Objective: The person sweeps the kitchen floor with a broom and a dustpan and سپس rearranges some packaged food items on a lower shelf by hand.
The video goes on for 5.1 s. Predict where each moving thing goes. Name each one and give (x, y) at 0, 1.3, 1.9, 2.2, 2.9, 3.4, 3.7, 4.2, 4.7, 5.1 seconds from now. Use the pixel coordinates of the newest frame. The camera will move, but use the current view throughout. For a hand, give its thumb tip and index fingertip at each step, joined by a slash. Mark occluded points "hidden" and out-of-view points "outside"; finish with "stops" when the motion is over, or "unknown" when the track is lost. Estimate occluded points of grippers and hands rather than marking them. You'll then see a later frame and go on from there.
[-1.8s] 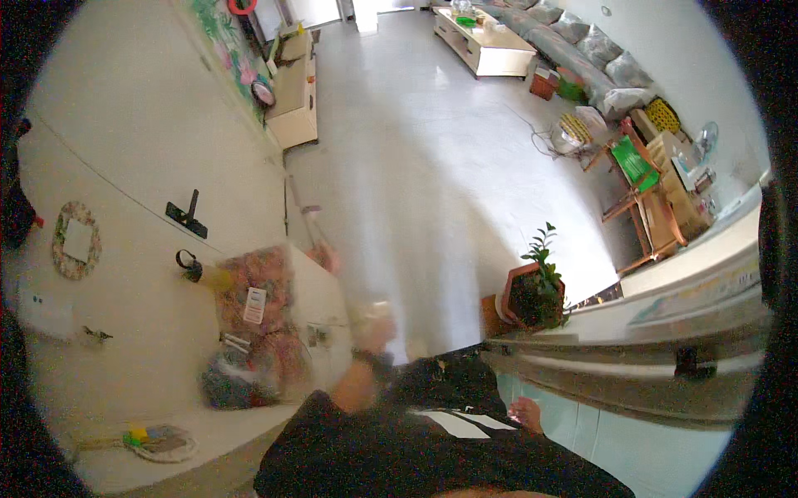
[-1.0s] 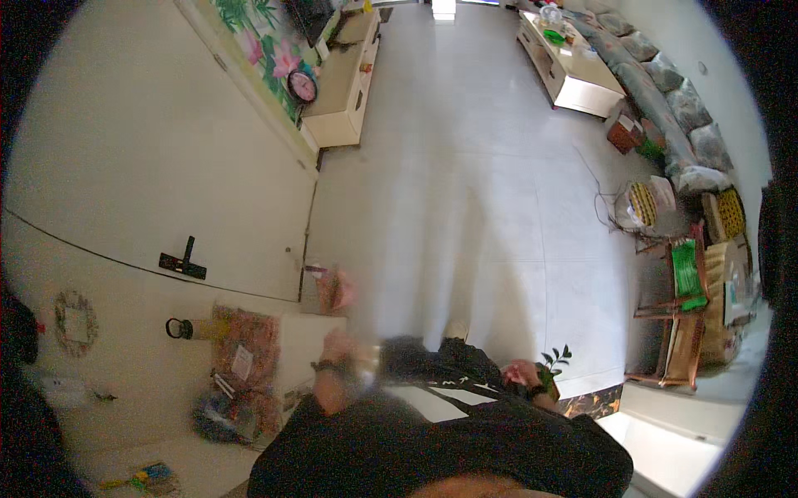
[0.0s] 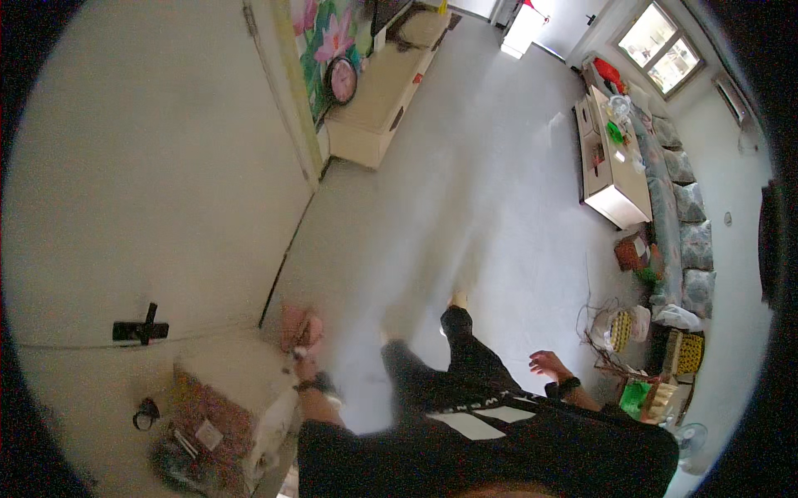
pink long-handled dustpan: (301, 327) (409, 339) (427, 346) (427, 347) (444, 376) (440, 419) (441, 446) (407, 497) outside outside
broom with metal handle: (299, 342) hidden hidden hidden (486, 386) (466, 352) (466, 351) (410, 453) outside outside
left hand: (310, 363)/(305, 357) (435, 349)/(427, 351) (475, 355)/(469, 356) (476, 353)/(471, 355) (477, 369)/(474, 373) (495, 421)/(493, 422) (474, 453)/(474, 451) outside outside outside
right hand: (530, 355)/(525, 355) (486, 279)/(485, 284) (480, 369)/(490, 368) (484, 366)/(496, 363) (470, 349)/(472, 348) (458, 311)/(454, 313) (442, 313)/(440, 312) (389, 400)/(393, 398) (321, 488)/(325, 488) outside

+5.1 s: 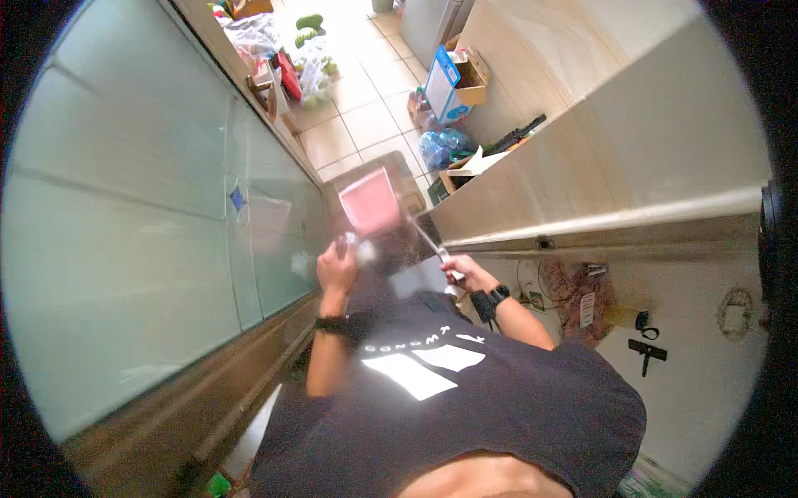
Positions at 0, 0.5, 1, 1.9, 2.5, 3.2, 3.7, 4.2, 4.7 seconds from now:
pink long-handled dustpan: (370, 204) (347, 139) (331, 93) (306, 60) (311, 48) (331, 44) (335, 15) (317, 4) (313, 2)
broom with metal handle: (428, 239) (418, 166) (406, 133) (383, 77) (353, 107) (390, 75) (384, 68) (361, 47) (363, 29)
left hand: (352, 244)/(345, 245) (331, 164)/(324, 167) (314, 122)/(309, 130) (297, 85)/(292, 92) (293, 72)/(289, 83) (306, 64)/(301, 72) (309, 28)/(306, 35) (299, 18)/(295, 23) (296, 12)/(293, 15)
right hand: (443, 266)/(447, 267) (420, 183)/(422, 182) (406, 142)/(408, 142) (406, 87)/(405, 89) (378, 108)/(378, 109) (416, 89)/(407, 86) (403, 80)/(400, 81) (365, 55)/(365, 57) (370, 42)/(374, 41)

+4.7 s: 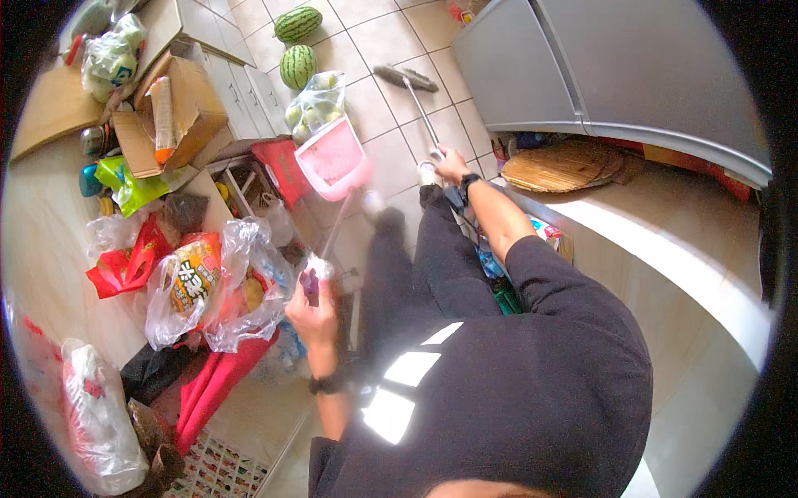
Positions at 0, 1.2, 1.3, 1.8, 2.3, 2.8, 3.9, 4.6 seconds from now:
pink long-handled dustpan: (333, 161) (374, 16) (358, 1) outside outside outside outside outside
broom with metal handle: (420, 110) (455, 70) (431, 33) (410, 8) (388, 19) outside outside outside
left hand: (320, 275)/(310, 265) (315, 82)/(310, 91) (311, 63)/(304, 69) (268, 15)/(261, 21) outside outside outside outside
right hand: (435, 163)/(439, 143) (449, 78)/(457, 80) (428, 42)/(434, 44) (440, 38)/(440, 37) (422, 24)/(422, 28) (424, 15)/(423, 16) outside outside

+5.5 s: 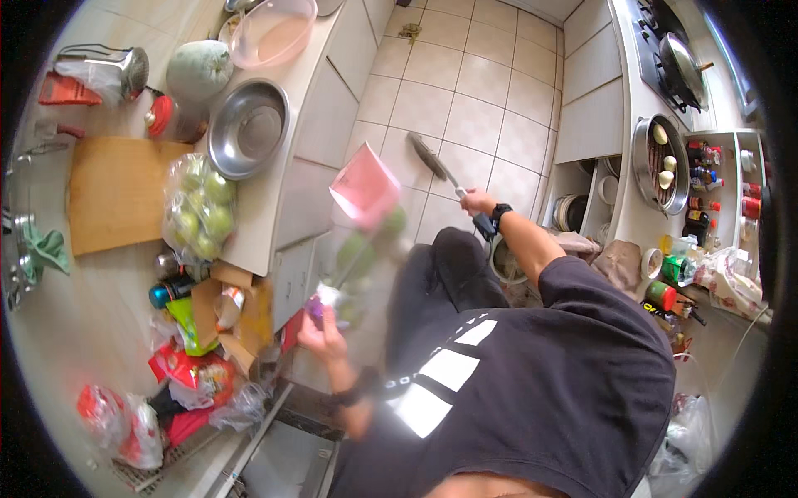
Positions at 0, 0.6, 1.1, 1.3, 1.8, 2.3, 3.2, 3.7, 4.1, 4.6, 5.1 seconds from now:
pink long-handled dustpan: (365, 188) (348, 189) (353, 172) (360, 158) (370, 181) (390, 174) (444, 74) (403, 79) (396, 101) (409, 100) (407, 94)
broom with metal handle: (445, 172) (385, 160) (419, 143) (418, 175) (458, 149) (459, 165) (503, 124) (541, 87) (487, 70) (555, 87) (485, 72)
left hand: (325, 311)/(314, 302) (327, 304)/(320, 302) (321, 283)/(315, 285) (313, 274)/(308, 273) (315, 277)/(313, 272) (330, 259)/(323, 258) (359, 105)/(353, 103) (370, 114)/(358, 110) (368, 134)/(357, 133) (380, 140)/(369, 138) (375, 141)/(365, 140)
right hand: (456, 204)/(454, 202) (410, 176)/(413, 175) (450, 173)/(448, 171) (449, 197)/(452, 196) (473, 188)/(471, 184) (485, 182)/(486, 185) (512, 157)/(513, 158) (538, 114)/(541, 113) (495, 96)/(489, 94) (553, 110)/(554, 110) (497, 101)/(492, 99)

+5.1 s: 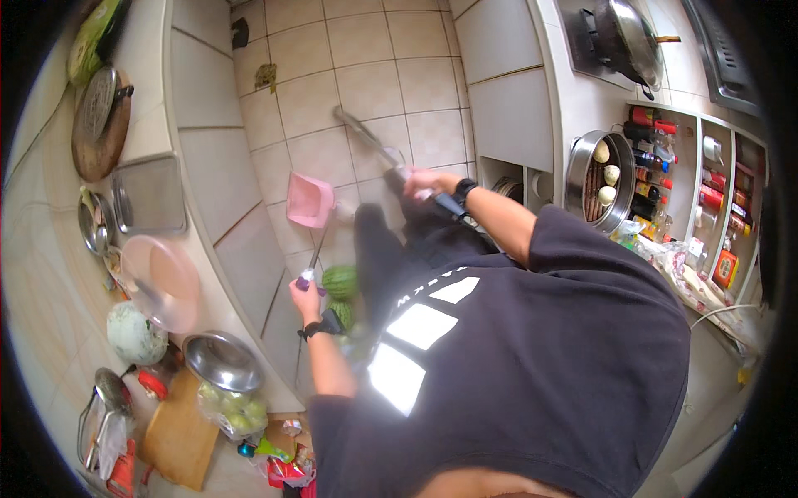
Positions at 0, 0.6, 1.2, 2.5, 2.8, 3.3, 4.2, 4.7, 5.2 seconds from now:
pink long-handled dustpan: (309, 202) (294, 239) (291, 241) (281, 255) (287, 249) (289, 258) (291, 276) (293, 276) (318, 280)
broom with metal handle: (380, 147) (445, 129) (350, 162) (305, 137) (293, 120) (275, 140) (288, 182) (290, 189) (298, 201)
left hand: (311, 280)/(302, 280) (318, 293)/(309, 293) (332, 289)/(324, 286) (331, 283)/(327, 282) (331, 282)/(330, 284) (331, 281)/(330, 282) (326, 275)/(327, 275) (336, 276)/(336, 276) (361, 298)/(355, 302)
right hand: (407, 190)/(400, 177) (448, 160)/(456, 158) (391, 194)/(391, 184) (338, 154)/(341, 149) (332, 148)/(321, 150) (318, 139)/(313, 136) (349, 174)/(320, 165) (358, 153)/(325, 166) (347, 154)/(321, 172)

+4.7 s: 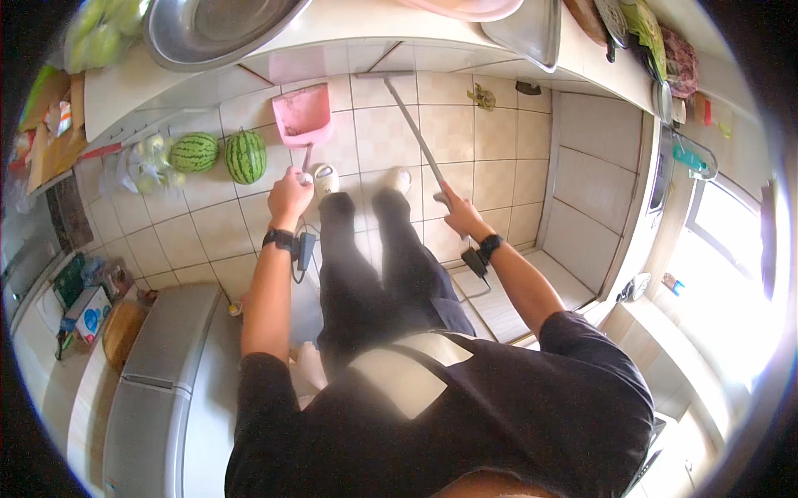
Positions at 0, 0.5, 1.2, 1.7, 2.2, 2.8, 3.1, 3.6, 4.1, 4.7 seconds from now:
pink long-handled dustpan: (303, 117) (304, 156) (308, 165) (306, 178) (303, 171) (309, 176) (326, 181) (313, 180) (297, 187) (298, 195)
broom with metal handle: (415, 131) (406, 140) (405, 141) (296, 132) (399, 144) (426, 140) (426, 160) (409, 159) (351, 200) (346, 208)
left hand: (306, 180)/(300, 177) (285, 220)/(273, 209) (276, 253)/(271, 245) (269, 269)/(265, 261) (264, 263)/(259, 256) (270, 257)/(264, 249) (276, 252)/(271, 245) (267, 256)/(256, 248) (269, 254)/(264, 252) (264, 260)/(259, 259)
right hand: (451, 213)/(442, 179) (461, 208)/(442, 177) (466, 198)/(441, 172) (340, 168)/(332, 160) (465, 197)/(445, 177) (421, 206)/(420, 181) (442, 225)/(439, 195) (403, 226)/(407, 208) (401, 262)/(394, 228) (377, 265)/(367, 234)

